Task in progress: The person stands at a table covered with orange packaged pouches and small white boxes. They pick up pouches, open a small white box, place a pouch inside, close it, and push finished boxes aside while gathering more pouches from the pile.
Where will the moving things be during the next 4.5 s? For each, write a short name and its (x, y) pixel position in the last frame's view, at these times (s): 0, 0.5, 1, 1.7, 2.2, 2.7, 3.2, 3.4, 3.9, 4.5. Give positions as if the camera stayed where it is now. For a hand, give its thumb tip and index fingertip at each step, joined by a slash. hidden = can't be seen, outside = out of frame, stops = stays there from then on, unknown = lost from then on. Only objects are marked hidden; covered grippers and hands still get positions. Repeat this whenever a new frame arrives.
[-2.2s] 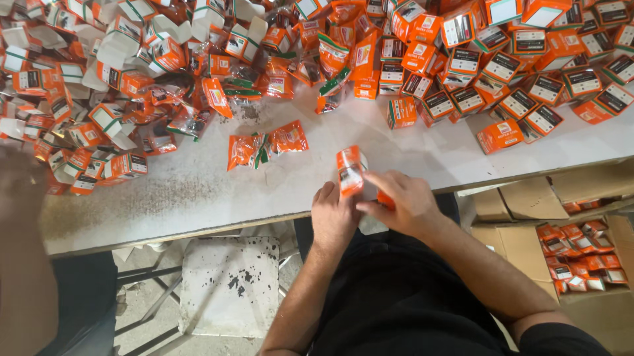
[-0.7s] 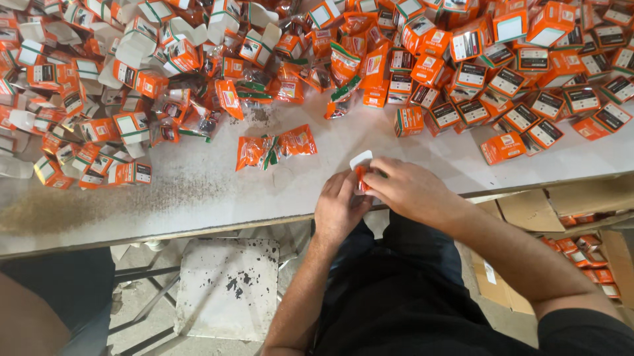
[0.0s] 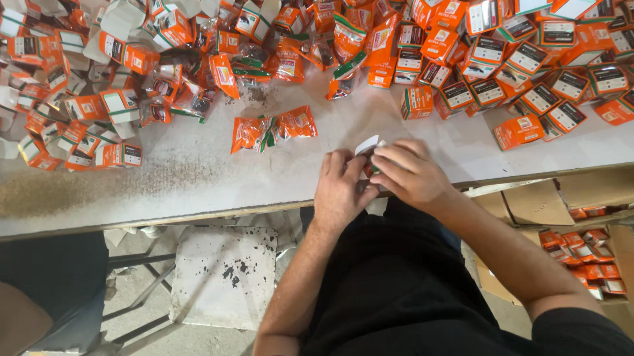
small orange and white box: (368, 160) (373, 156) (373, 159) (374, 170) (453, 125) (464, 132) stops
orange and green pouch: (295, 125) (295, 125) (295, 125) (295, 125) (295, 125) (351, 147) (395, 169) (383, 165) (395, 175) (410, 188)
orange and green pouch: (251, 133) (251, 133) (251, 133) (251, 133) (250, 128) (298, 117) stops
small orange and white box: (254, 21) (254, 21) (254, 21) (254, 21) (254, 21) (256, 12) (335, 135) (356, 174) (366, 165) (369, 164)
left hand: (372, 188)/(363, 160) (372, 184)/(371, 166) (373, 186)/(369, 170) (375, 191)/(364, 174) (277, 148)/(262, 125) (271, 31)/outside (337, 163)/(331, 132) (356, 187)/(346, 160) (355, 185)/(350, 174) (370, 184)/(359, 152)
right hand: (374, 181)/(374, 159) (395, 166)/(405, 134) (382, 178)/(368, 161) (380, 184)/(378, 171) (439, 149)/(433, 128) (343, 165)/(345, 125) (397, 162)/(389, 161) (358, 164)/(374, 154) (381, 154)/(382, 149) (393, 163)/(404, 152)

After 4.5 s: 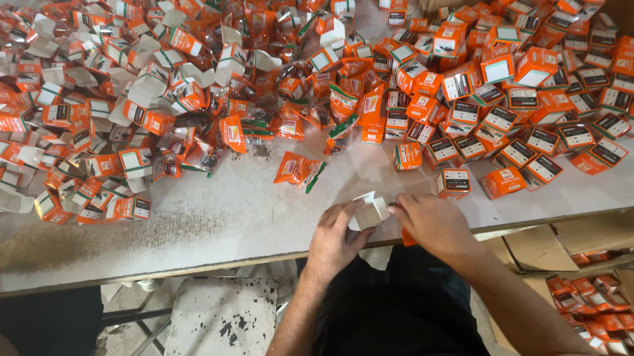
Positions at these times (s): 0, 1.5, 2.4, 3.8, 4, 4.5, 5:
orange and green pouch: (408, 235) (373, 209) hidden hidden hidden hidden hidden
orange and green pouch: (299, 171) (299, 171) (299, 171) (299, 171) (299, 168) (330, 207) (361, 245)
small orange and white box: (368, 213) (368, 211) (365, 208) (369, 217) (395, 192) (421, 180) (421, 180)
left hand: (370, 231)/(358, 201) (377, 236)/(367, 209) (369, 233)/(365, 216) (362, 248)/(363, 237) (323, 205)/(320, 174) (230, 138)/(226, 120) (238, 111)/(236, 98)
right hand: (391, 211)/(401, 200) (383, 217)/(378, 208) (382, 231)/(373, 213) (380, 235)/(376, 228) (397, 208)/(397, 199) (344, 224)/(337, 191) (360, 249)/(364, 236)

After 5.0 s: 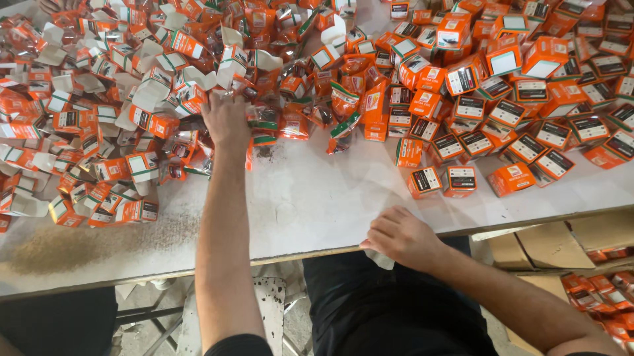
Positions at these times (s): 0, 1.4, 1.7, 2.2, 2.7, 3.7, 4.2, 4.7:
orange and green pouch: (367, 244) (382, 208) (382, 211) (402, 213) (359, 222) (371, 211) hidden hidden
small orange and white box: (224, 96) (359, 204) (353, 203) (360, 207) (362, 213) (366, 207) (367, 211) (368, 215)
left hand: (243, 112)/(239, 99) (367, 220)/(357, 205) (355, 227)/(349, 192) (358, 230)/(354, 192) (364, 234)/(364, 201) (369, 230)/(364, 210) (367, 233)/(364, 216) (371, 231)/(356, 214)
right hand: (366, 248)/(370, 235) (369, 217)/(371, 187) (394, 226)/(382, 198) (405, 229)/(401, 207) (382, 227)/(362, 212) (377, 224)/(375, 198) (376, 219)/(374, 200) (378, 225)/(372, 211)

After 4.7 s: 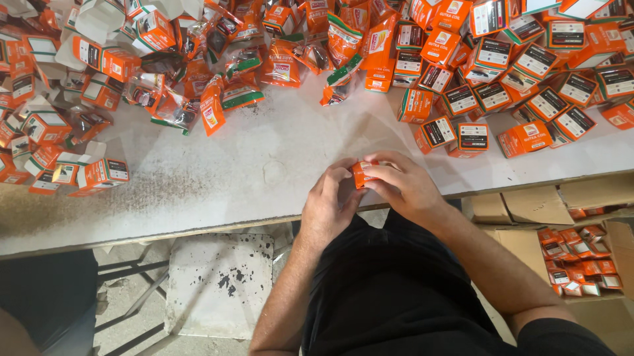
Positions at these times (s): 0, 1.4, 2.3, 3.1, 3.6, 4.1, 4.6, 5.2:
small orange and white box: (363, 175) (406, 117) stops
orange and green pouch: (341, 81) (337, 177) hidden (401, 152) (359, 166) (365, 167) (370, 167) hidden
small orange and white box: (279, 20) (266, 7) (354, 170) (361, 161) (360, 168) (358, 162) (368, 162) (365, 170)
left hand: (364, 191)/(349, 173) (284, 1)/outside (352, 193)/(343, 173) (360, 179)/(348, 151) (357, 185)/(349, 152) (364, 191)/(355, 163) (361, 185)/(362, 168) (367, 187)/(356, 172)
right hand: (371, 185)/(366, 170) (340, 187)/(335, 171) (364, 167)/(364, 155) (383, 170)/(405, 133) (368, 186)/(357, 161) (370, 178)/(366, 166) (374, 181)/(379, 145) (370, 172)/(374, 143)

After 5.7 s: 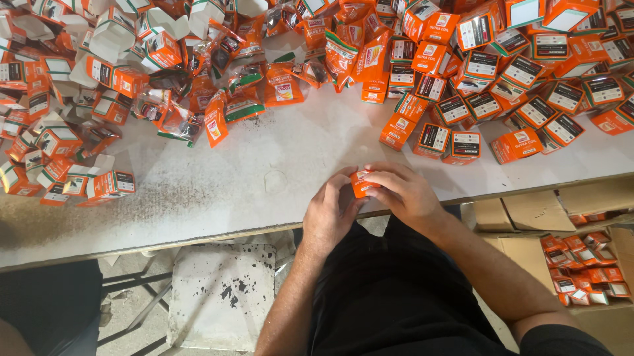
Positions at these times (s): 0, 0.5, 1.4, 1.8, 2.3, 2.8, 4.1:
small orange and white box: (364, 184) (371, 182) (458, 86) stops
orange and green pouch: (372, 57) (372, 57) (358, 47) (343, 152) (372, 172) (387, 175) (395, 174)
small orange and white box: hidden hidden hidden hidden outside (271, 14) (368, 175)
left hand: (367, 200)/(345, 178) (360, 204)/(362, 192) (368, 64)/(368, 51) (341, 146)/(345, 137) outside (273, 22)/(251, 11) (349, 199)/(356, 182)
right hand: (370, 191)/(366, 175) (374, 200)/(367, 185) (452, 125)/(478, 92) (347, 176)/(338, 135) (367, 183)/(365, 164) (373, 194)/(384, 161) (370, 184)/(369, 147)

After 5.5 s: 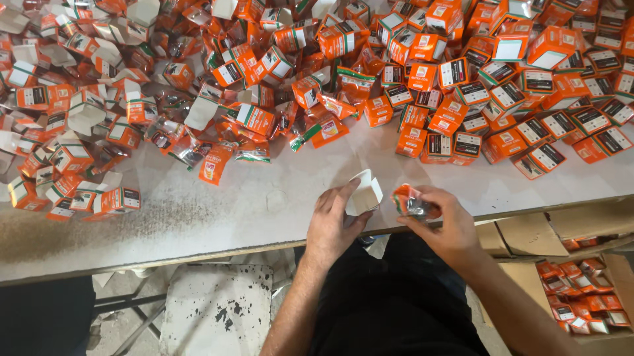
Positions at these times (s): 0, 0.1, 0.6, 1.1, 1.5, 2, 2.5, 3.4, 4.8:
orange and green pouch: (413, 203) (396, 196) (372, 199) (368, 200) (371, 192) hidden hidden hidden hidden
small orange and white box: (364, 193) (362, 193) (370, 191) (370, 194) (373, 188) (372, 194) (376, 202) (379, 202) (414, 166)
left hand: (367, 216)/(356, 179) (369, 216)/(356, 178) (374, 217)/(363, 188) (371, 218)/(357, 190) (367, 215)/(371, 195) (369, 218)/(363, 201) (369, 218)/(351, 204) (369, 223)/(370, 221) (256, 122)/(248, 102)
right hand: (398, 218)/(420, 187) (393, 216)/(393, 195) (375, 200)/(371, 194) (376, 214)/(372, 195) (379, 205)/(380, 176) (378, 197)/(378, 178) (376, 213)/(369, 193) (387, 222)/(370, 203) (347, 233)/(354, 223)

